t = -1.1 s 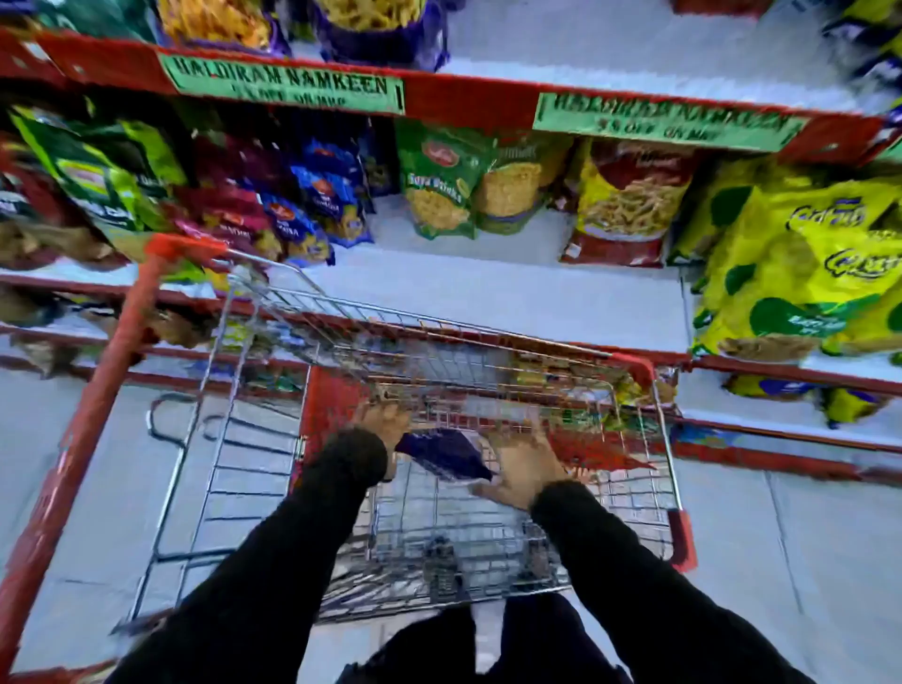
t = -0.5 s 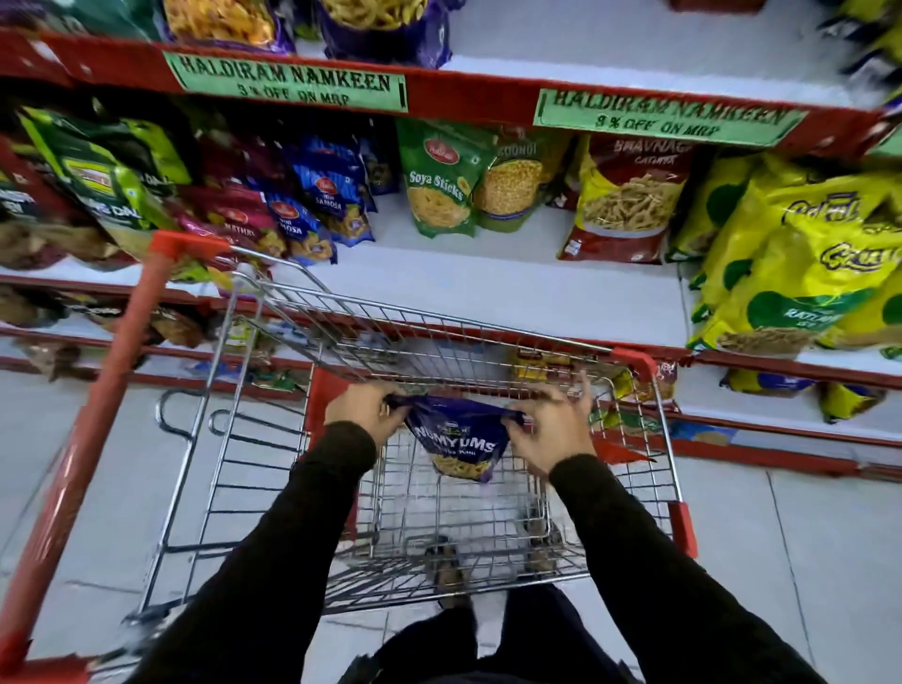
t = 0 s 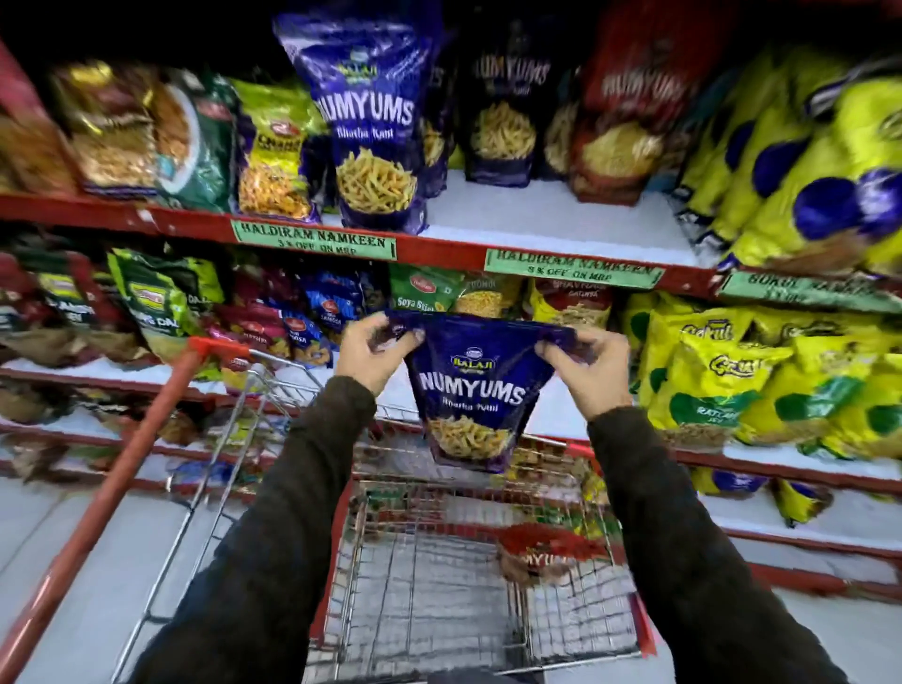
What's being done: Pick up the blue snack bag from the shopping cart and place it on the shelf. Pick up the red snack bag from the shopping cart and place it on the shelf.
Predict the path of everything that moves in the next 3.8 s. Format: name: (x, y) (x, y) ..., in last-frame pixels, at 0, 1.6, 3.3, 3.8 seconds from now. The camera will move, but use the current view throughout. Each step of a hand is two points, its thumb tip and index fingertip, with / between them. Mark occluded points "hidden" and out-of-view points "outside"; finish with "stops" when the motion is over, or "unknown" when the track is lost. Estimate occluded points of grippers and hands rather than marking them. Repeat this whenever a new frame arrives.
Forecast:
blue Numyums snack bag: (474, 389) (519, 129) (502, 223) (502, 223)
red Numyums snack bag: (543, 553) hidden (556, 507) (582, 500)
left hand: (418, 338)/(411, 338) (488, 102)/(470, 132) (489, 537)/(497, 528) (507, 492)/(486, 484)
right hand: (531, 343)/(543, 345) (564, 108)/(565, 126) (602, 544)/(588, 533) (599, 505)/(604, 508)

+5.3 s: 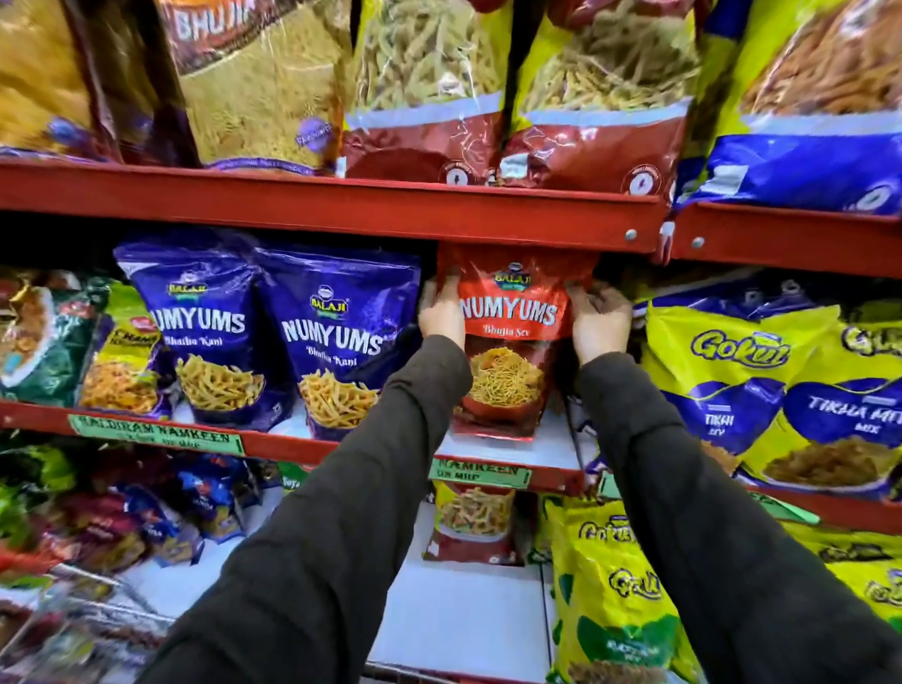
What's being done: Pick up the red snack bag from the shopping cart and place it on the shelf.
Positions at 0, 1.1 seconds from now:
left hand: (455, 278)/(451, 283) (439, 389)/(447, 386)
right hand: (566, 291)/(573, 293) (566, 387)/(542, 416)

